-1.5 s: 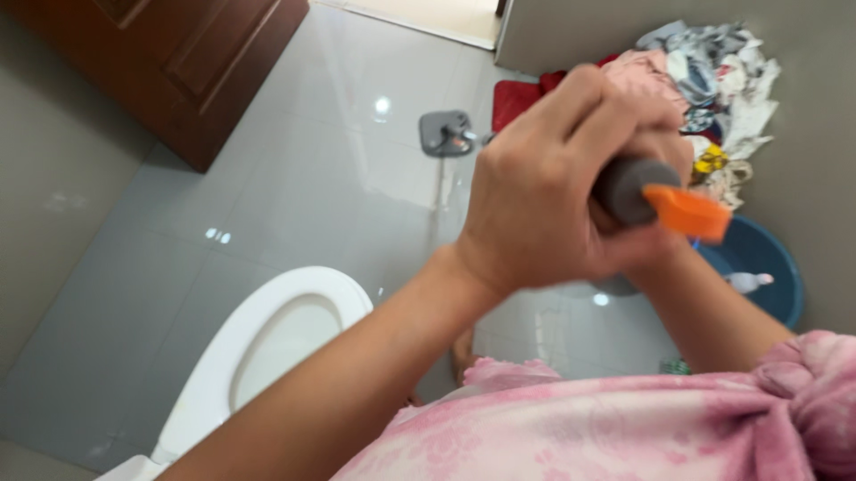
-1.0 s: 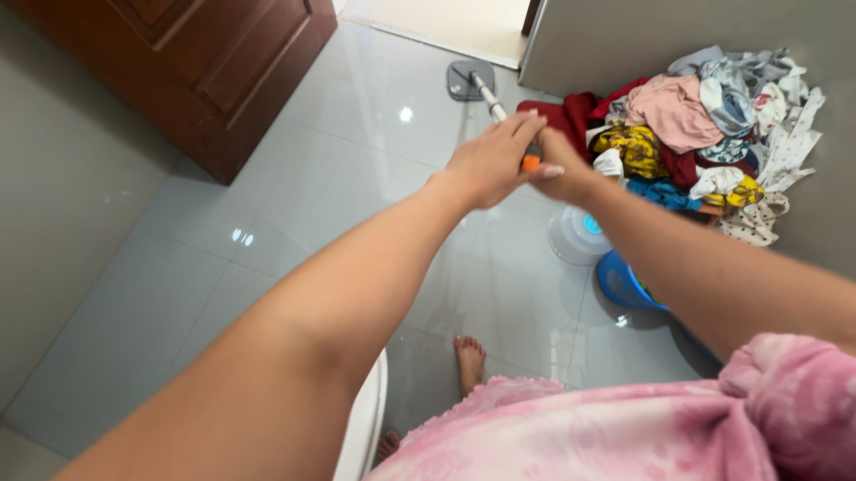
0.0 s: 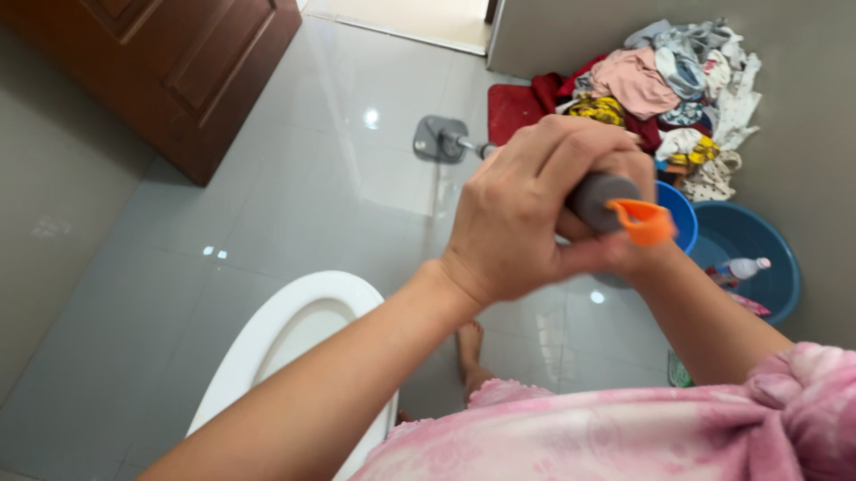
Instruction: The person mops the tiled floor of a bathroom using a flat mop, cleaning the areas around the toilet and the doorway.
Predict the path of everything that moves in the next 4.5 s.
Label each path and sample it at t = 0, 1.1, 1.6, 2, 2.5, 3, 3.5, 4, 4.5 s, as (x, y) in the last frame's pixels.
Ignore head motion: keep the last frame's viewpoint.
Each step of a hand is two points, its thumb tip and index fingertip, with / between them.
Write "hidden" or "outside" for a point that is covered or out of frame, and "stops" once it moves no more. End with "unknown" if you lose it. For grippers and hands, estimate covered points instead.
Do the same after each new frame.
gray flat mop with orange hanging loop: (490, 152) (664, 52) (527, 39) (508, 50) (626, 184) (341, 206) (212, 138) (289, 71) (299, 49)
left hand: (634, 233)/(609, 144) (798, 76)/(763, 86) (553, 98)/(553, 94) (517, 112)/(517, 101) (719, 217)/(685, 201) (391, 215)/(376, 212) (277, 162)/(266, 162) (339, 37)/(337, 47) (307, 20)/(311, 37)
right hand: (547, 195)/(557, 157) outside (569, 88)/(582, 60) (562, 114)/(569, 77) outside (487, 174)/(472, 169) (336, 93)/(297, 83) outside outside

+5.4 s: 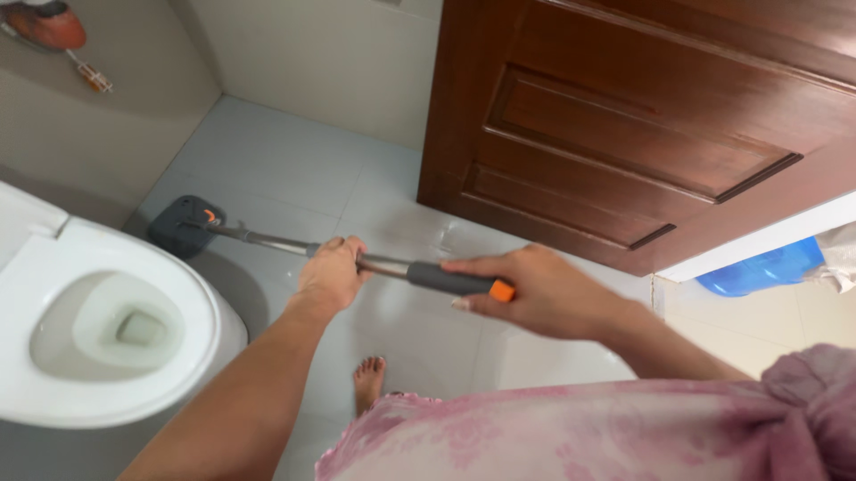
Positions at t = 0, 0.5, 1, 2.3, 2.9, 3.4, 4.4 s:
gray flat mop with orange hanging loop: (312, 250) (432, 215) (394, 323) (451, 348) outside outside outside
left hand: (367, 271)/(357, 253) (485, 177)/(480, 184) (421, 264)/(412, 272) (468, 265)/(457, 281) outside outside outside
right hand: (463, 305)/(444, 263) (732, 13)/(735, 33) (618, 110)/(625, 136) (691, 211)/(608, 202) (283, 478)/outside outside outside

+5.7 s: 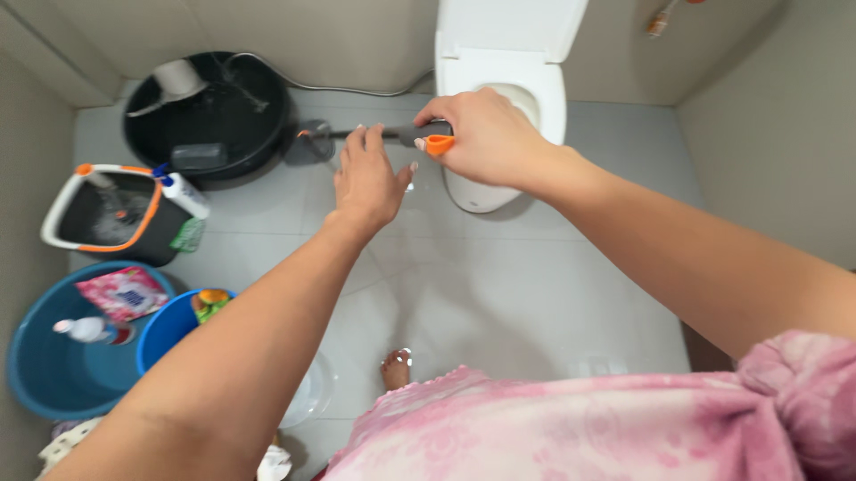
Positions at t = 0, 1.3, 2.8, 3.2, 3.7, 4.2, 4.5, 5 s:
gray flat mop with orange hanging loop: (384, 132) (414, 167) (449, 200) (384, 218) (551, 243) (506, 185) (455, 154) (589, 217)
left hand: (412, 173)/(380, 128) (452, 205)/(423, 153) (463, 207)/(446, 193) (415, 253)/(391, 204) (608, 267)/(577, 234) (537, 225)/(517, 167) (497, 230)/(486, 163) (680, 264)/(674, 237)
right hand: (423, 147)/(422, 125) (497, 184)/(502, 178) (671, 150)/(657, 146) (507, 262)/(499, 235) outside (634, 243)/(643, 233) (500, 217)/(495, 197) (716, 282)/(741, 260)

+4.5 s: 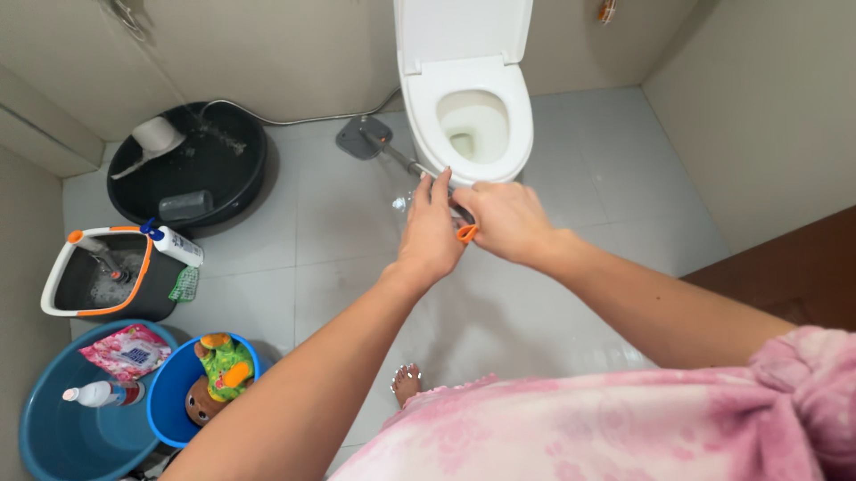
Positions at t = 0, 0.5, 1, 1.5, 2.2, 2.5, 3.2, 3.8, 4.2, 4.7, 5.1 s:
gray flat mop with orange hanging loop: (413, 168) (533, 209) (485, 218) (428, 284) (386, 283) (374, 193) (358, 395) (397, 185) (389, 244) (349, 367) (390, 219)
left hand: (467, 233)/(446, 172) (632, 238)/(620, 213) (517, 265)/(480, 211) (562, 396)/(510, 304) (534, 368)/(500, 333) (467, 269)/(445, 204) outside (486, 231)/(468, 187) (510, 340)/(473, 263) (555, 473)/(526, 444) (479, 277)/(466, 237)
right hand: (466, 221)/(458, 203) (651, 251)/(667, 227) (514, 219)/(530, 219) (478, 309)/(457, 301) (461, 297)/(446, 274) (415, 227)/(403, 214) (465, 416)/(442, 392) (440, 231)/(426, 194) (433, 290)/(421, 256) (440, 413)/(418, 357) (427, 259)/(417, 239)

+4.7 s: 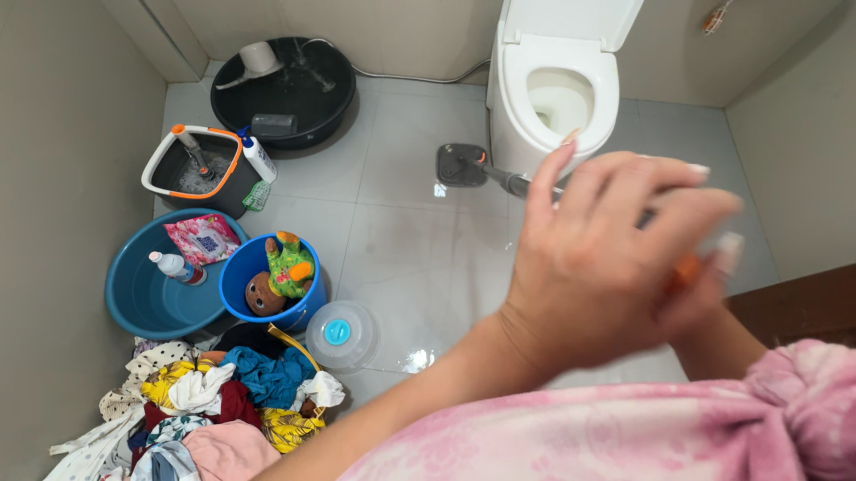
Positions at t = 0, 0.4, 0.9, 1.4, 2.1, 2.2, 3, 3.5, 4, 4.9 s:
gray flat mop with orange hanging loop: (516, 184) (520, 125) (520, 134) (579, 279) (647, 327) (724, 371) outside outside outside (850, 202)
left hand: (708, 255)/(694, 223) (598, 182)/(596, 144) (595, 231)/(587, 125) (621, 335)/(662, 283) (670, 351)/(647, 282) (741, 385)/(703, 309) (838, 477)/(819, 370) outside outside outside
right hand: (573, 248)/(560, 204) (536, 174)/(529, 157) (549, 177)/(542, 174) outside outside outside outside outside outside (810, 291)/(817, 256)

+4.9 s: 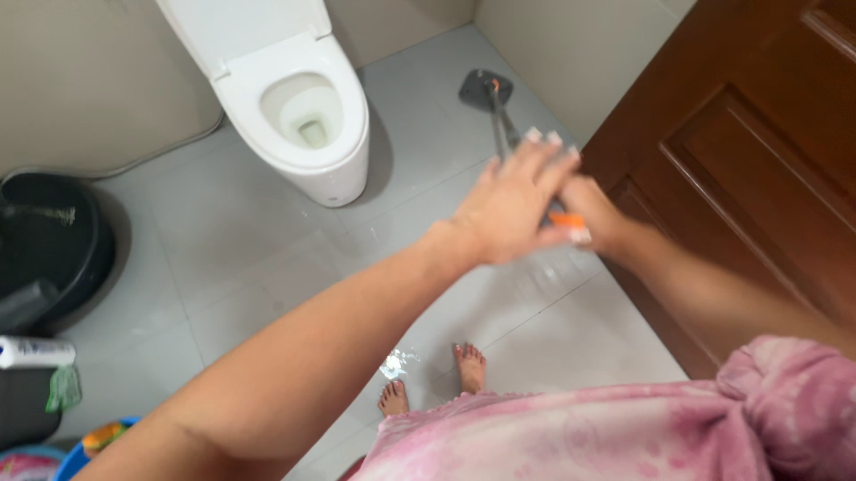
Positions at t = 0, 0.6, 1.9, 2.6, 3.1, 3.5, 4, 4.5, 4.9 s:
gray flat mop with orange hanging loop: (514, 138) (508, 151) (556, 96) (522, 41) (536, 58) (545, 32) (526, 32) (502, 51) (514, 50)
left hand: (573, 237)/(573, 153) (664, 283)/(702, 171) (731, 189)/(754, 118) (571, 118)/(559, 43) (670, 95)/(673, 32) (748, 19)/outside (561, 96)/(550, 24) (609, 95)/(605, 4) (654, 72)/outside
right hand: (546, 213)/(534, 180) (632, 192)/(612, 163) (620, 186)/(632, 122) (538, 91)/(536, 76) (588, 100)/(599, 87) (608, 36)/(621, 3) (542, 76)/(536, 58) (538, 96)/(534, 66) (588, 68)/(572, 61)

